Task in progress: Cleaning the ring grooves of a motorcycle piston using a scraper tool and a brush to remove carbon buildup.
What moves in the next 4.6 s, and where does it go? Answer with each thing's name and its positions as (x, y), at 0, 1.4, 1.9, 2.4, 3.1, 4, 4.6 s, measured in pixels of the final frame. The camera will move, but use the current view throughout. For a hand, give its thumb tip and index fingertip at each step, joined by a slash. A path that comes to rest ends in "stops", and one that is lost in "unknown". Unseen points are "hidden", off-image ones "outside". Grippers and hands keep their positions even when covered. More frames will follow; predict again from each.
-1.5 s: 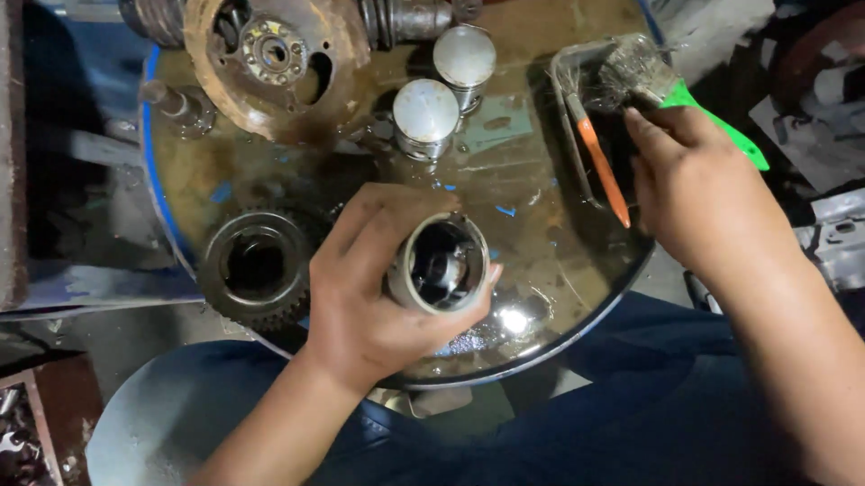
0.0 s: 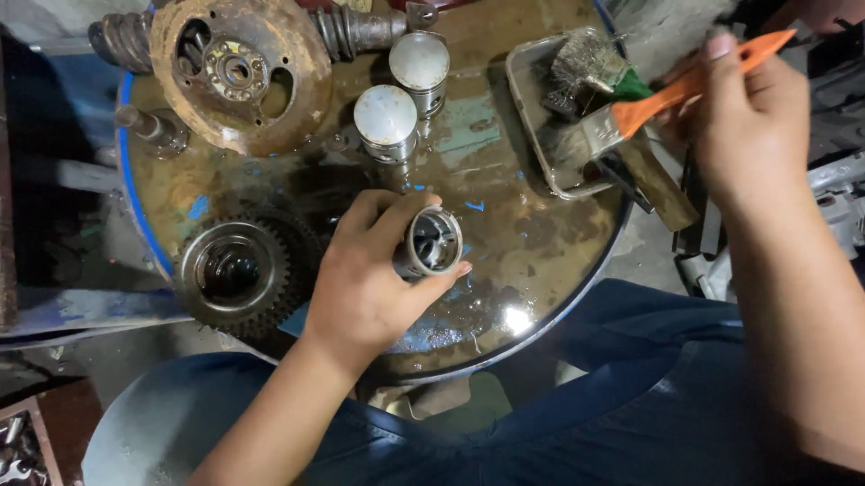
hollow metal piston: (430, 244) (453, 241) (458, 246) (455, 241) (436, 230) (439, 230) (443, 232)
orange-handled paintbrush: (649, 109) (640, 233) (684, 216) (709, 207) (602, 122) (607, 113) (603, 112)
left hand: (461, 269)/(433, 202) (487, 275)/(462, 209) (492, 281)/(465, 212) (489, 275)/(457, 204) (476, 258)/(436, 197) (479, 262)/(439, 197) (481, 265)/(443, 196)
right hand: (718, 32)/(687, 89) (800, 197)/(776, 168) unknown

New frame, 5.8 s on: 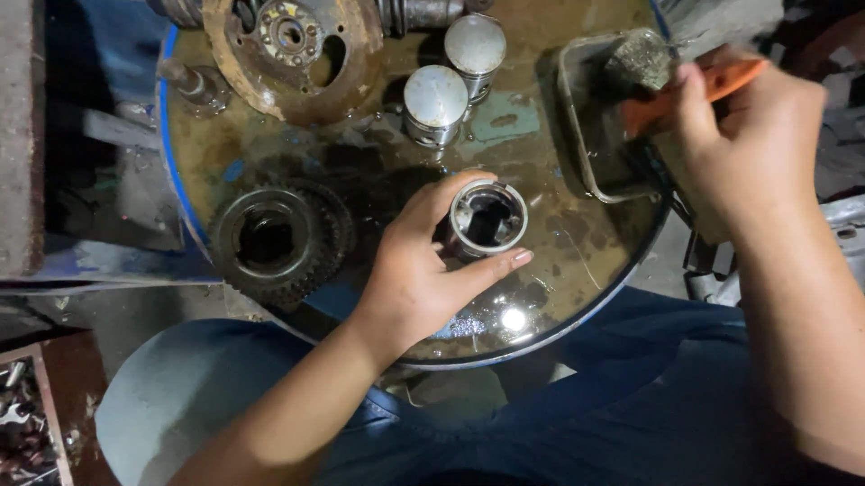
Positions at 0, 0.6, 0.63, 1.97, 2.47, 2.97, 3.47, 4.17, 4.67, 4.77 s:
hollow metal piston: (485, 219) (491, 227) (491, 228) (485, 222) (490, 230) (497, 233) (498, 233) (461, 200) stops
orange-handled paintbrush: (657, 109) (661, 107) (658, 108) (740, 115) (776, 175) (801, 218) (821, 250) (738, 116) (675, 158) (677, 153)
left hand: (521, 257)/(489, 182) (521, 264)/(504, 188) (520, 265)/(504, 188) (519, 258)/(488, 185) (523, 268)/(500, 190) (527, 274)/(507, 196) (527, 273)/(506, 203) (495, 237)/(465, 165) (498, 245)/(465, 164) (500, 244)/(468, 165)
right hand: (695, 72)/(688, 97) (690, 70)/(693, 97) (693, 69)/(695, 94) (847, 88)/(815, 76) unknown

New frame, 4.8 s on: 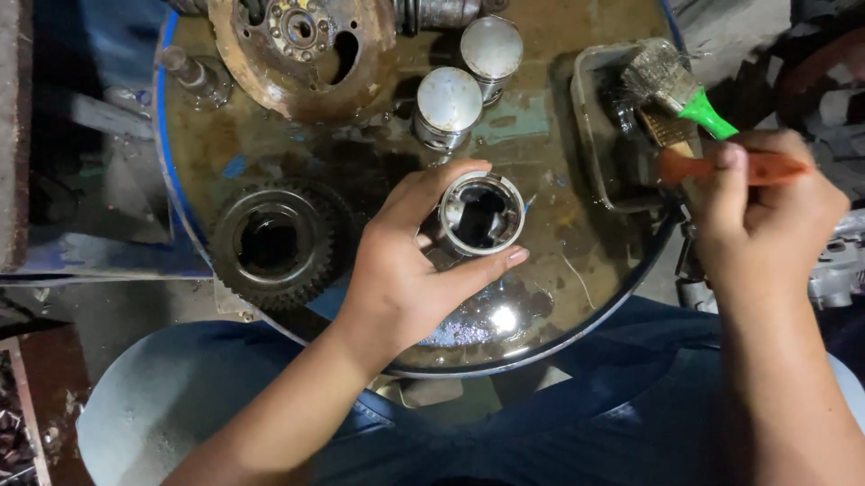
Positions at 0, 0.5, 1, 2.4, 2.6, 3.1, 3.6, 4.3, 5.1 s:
hollow metal piston: (480, 215) (487, 221) (486, 220) (513, 248) (518, 249) (520, 254) (519, 252) (511, 245) (511, 247)
orange-handled paintbrush: (689, 167) (689, 162) (699, 156) (729, 287) (740, 310) (745, 343) (677, 318) (627, 288) (687, 168)
left hand: (515, 257)/(486, 176) (520, 259)/(494, 181) (518, 262)/(494, 182) (540, 286)/(524, 217) (541, 288)/(529, 214) (532, 287)/(532, 216) (530, 288)/(533, 213) (528, 285)/(524, 204) (535, 290)/(525, 208)
right hand: (732, 146)/(726, 160) (739, 137)/(726, 159) (746, 136)/(734, 154) outside/(855, 370) outside/(858, 306) outside/(825, 325) (844, 459)/(751, 346) (679, 334)/(647, 280) (722, 151)/(713, 159)

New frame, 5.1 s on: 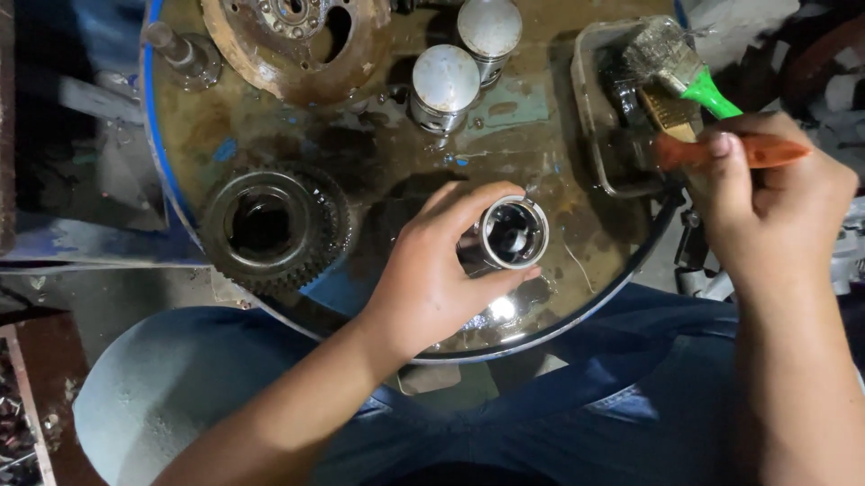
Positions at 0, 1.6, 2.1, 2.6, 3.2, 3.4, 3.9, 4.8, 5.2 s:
hollow metal piston: (508, 234) (512, 236) (517, 243) (521, 249) (521, 246) (521, 245) (519, 244) (510, 231) (509, 229)
orange-handled paintbrush: (689, 153) (714, 278) (763, 295) (755, 186) (672, 158) (648, 167) (658, 160) (740, 140) (709, 252)
left hand: (532, 277)/(523, 193) (539, 276)/(526, 199) (535, 281)/(533, 206) (534, 286)/(534, 209) (536, 284)/(532, 204) (535, 285)/(533, 203) (538, 281)/(533, 201) (537, 273)/(527, 192) (537, 271)/(522, 193)
right hand: (725, 135)/(716, 144) outside/(863, 244) outside (844, 220)/(822, 219) (686, 167)/(672, 149) (638, 201)/(651, 172) (646, 192)/(657, 161) outside/(795, 130) (849, 254)/outside

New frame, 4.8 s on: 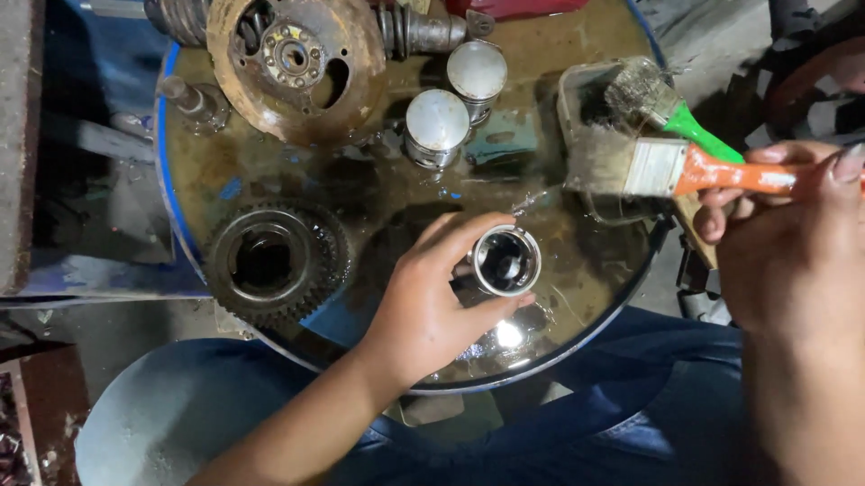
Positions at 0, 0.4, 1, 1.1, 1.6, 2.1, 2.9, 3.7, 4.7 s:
orange-handled paintbrush: (716, 173) (698, 279) (705, 333) (692, 325) (673, 198) (642, 197) (697, 227) (697, 328) (677, 197)
right hand: (849, 171)/(767, 163) (832, 280)/(851, 298) (832, 405)/(798, 369) (828, 417)/(777, 343) (680, 222)/(671, 201) (640, 218)/(642, 200) (842, 207)/(752, 217) (852, 456)/(777, 346) (695, 203)/(683, 196)

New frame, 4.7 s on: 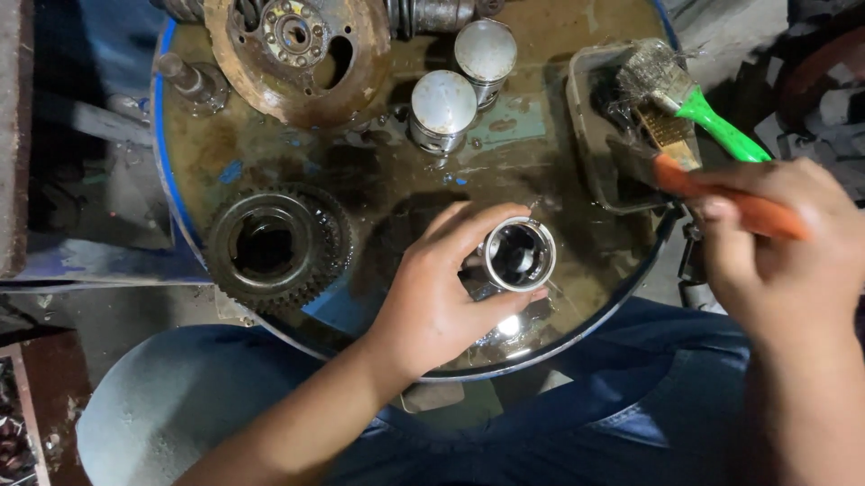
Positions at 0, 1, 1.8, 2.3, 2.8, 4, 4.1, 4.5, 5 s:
hollow metal piston: (514, 257) (512, 253) (511, 254) (512, 254) (511, 255) (503, 246) (503, 247) (494, 244) (506, 268)
orange-handled paintbrush: (689, 185) (717, 156) (699, 291) (706, 315) (663, 271) (621, 188) stops
thin black scraper tool: (634, 132) (634, 132) (634, 132) (634, 132) (634, 132) (634, 132) (634, 132) (692, 161) (732, 204)
left hand: (541, 295)/(528, 213) (538, 292)/(525, 209) (539, 292)/(525, 216) (535, 294)/(525, 212) (540, 289)/(523, 213) (521, 262)/(512, 200) (520, 263)/(512, 199) (522, 272)/(503, 199) (543, 306)/(523, 229)
right hand: (709, 191)/(696, 184) (852, 120)/(764, 146) (864, 393)/(787, 300) (809, 354)/(790, 332) (796, 330)/(715, 275) (663, 204)/(685, 183) (661, 204)/(683, 183) (715, 176)/(728, 165) outside/(852, 181)

